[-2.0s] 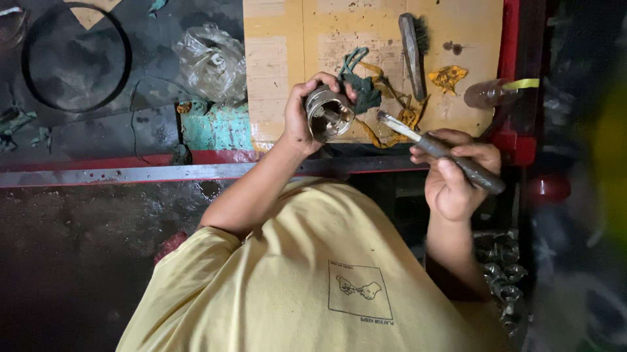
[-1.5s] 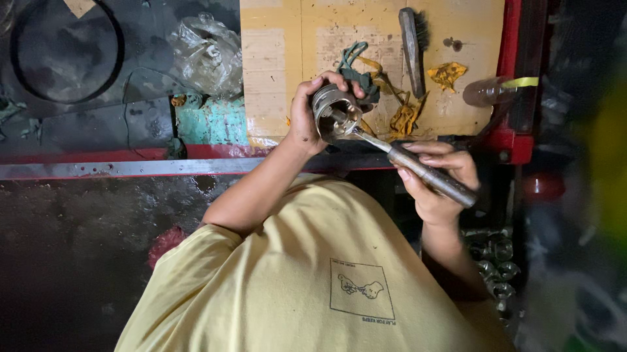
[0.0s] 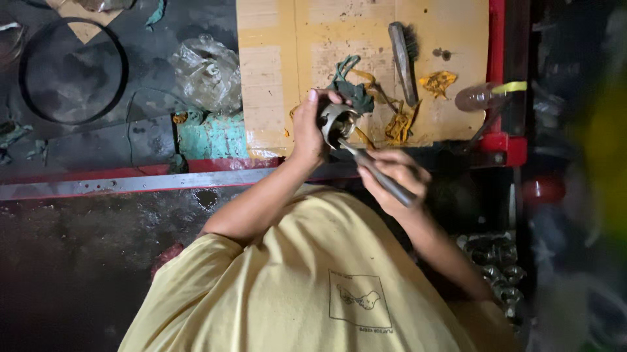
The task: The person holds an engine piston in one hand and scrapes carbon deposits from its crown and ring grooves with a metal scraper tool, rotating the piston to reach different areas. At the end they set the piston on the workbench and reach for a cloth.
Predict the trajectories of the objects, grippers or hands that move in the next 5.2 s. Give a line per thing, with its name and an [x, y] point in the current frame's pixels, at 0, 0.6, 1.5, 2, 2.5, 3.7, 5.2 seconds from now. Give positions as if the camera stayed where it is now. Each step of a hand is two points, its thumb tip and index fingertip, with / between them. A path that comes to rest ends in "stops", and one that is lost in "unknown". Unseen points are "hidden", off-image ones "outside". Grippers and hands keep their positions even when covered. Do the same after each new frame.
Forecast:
metal engine piston: [338, 124] [335, 124] [342, 128] [330, 123] [339, 130] [341, 126] [351, 138]
metal scraper with dark handle: [377, 173] [373, 172] [381, 173] [390, 169] [385, 171] [397, 180] [387, 175]
left hand: [308, 90]/[336, 99] [304, 88]/[334, 101] [314, 88]/[341, 101] [302, 89]/[331, 101] [312, 94]/[340, 108] [313, 88]/[342, 102] [348, 110]/[369, 119]
right hand: [360, 166]/[382, 168] [355, 165]/[375, 166] [364, 163]/[387, 167] [372, 162]/[394, 166] [371, 163]/[388, 163] [379, 173]/[400, 175] [370, 170]/[387, 164]

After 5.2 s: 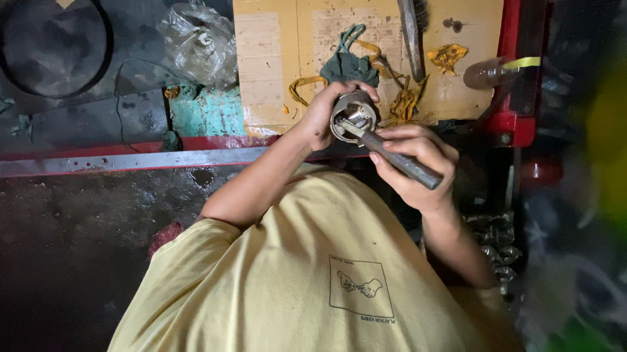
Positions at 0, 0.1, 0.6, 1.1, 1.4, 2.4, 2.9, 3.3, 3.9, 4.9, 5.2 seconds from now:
metal engine piston: [354, 116] [355, 120] [351, 122] [351, 133] [350, 130] [347, 123] [351, 121] [350, 123] [342, 113] [352, 128] [351, 122]
metal scraper with dark handle: [392, 155] [388, 150] [384, 154] [395, 162] [390, 162] [378, 153] [384, 163] [384, 153] [410, 138] [392, 160] [394, 148]
left hand: [351, 87]/[372, 97] [352, 90]/[373, 98] [349, 94]/[367, 105] [354, 99]/[373, 113] [353, 100]/[372, 113] [346, 93]/[364, 103] [349, 92]/[369, 103] [347, 94]/[367, 105] [342, 82]/[362, 95] [349, 101]/[367, 108] [346, 97]/[365, 103]
right hand: [374, 150]/[392, 144] [370, 146]/[388, 140] [367, 150]/[382, 147] [374, 157]/[392, 153] [369, 156]/[387, 154] [364, 155]/[377, 153] [368, 156]/[384, 157] [368, 151]/[382, 148] [392, 140]/[408, 131] [369, 149]/[390, 151] [372, 140]/[393, 142]

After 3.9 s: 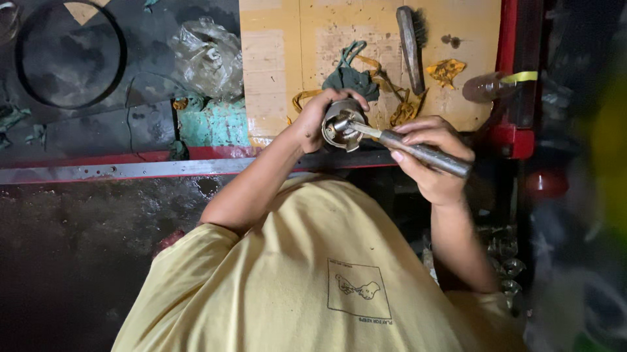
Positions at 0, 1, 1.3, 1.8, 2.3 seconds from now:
metal engine piston: [344, 124] [354, 139] [352, 133] [344, 123] [326, 117]
metal scraper with dark handle: [409, 149] [391, 170] [393, 158] [387, 145] [392, 139]
left hand: [344, 94]/[363, 107] [350, 113]/[368, 120] [347, 109]/[366, 115] [335, 98]/[356, 102] [317, 93]/[335, 93]
right hand: [392, 151]/[407, 142] [369, 159]/[389, 161] [372, 151]/[392, 153] [371, 139]/[390, 142] [384, 132]/[398, 131]

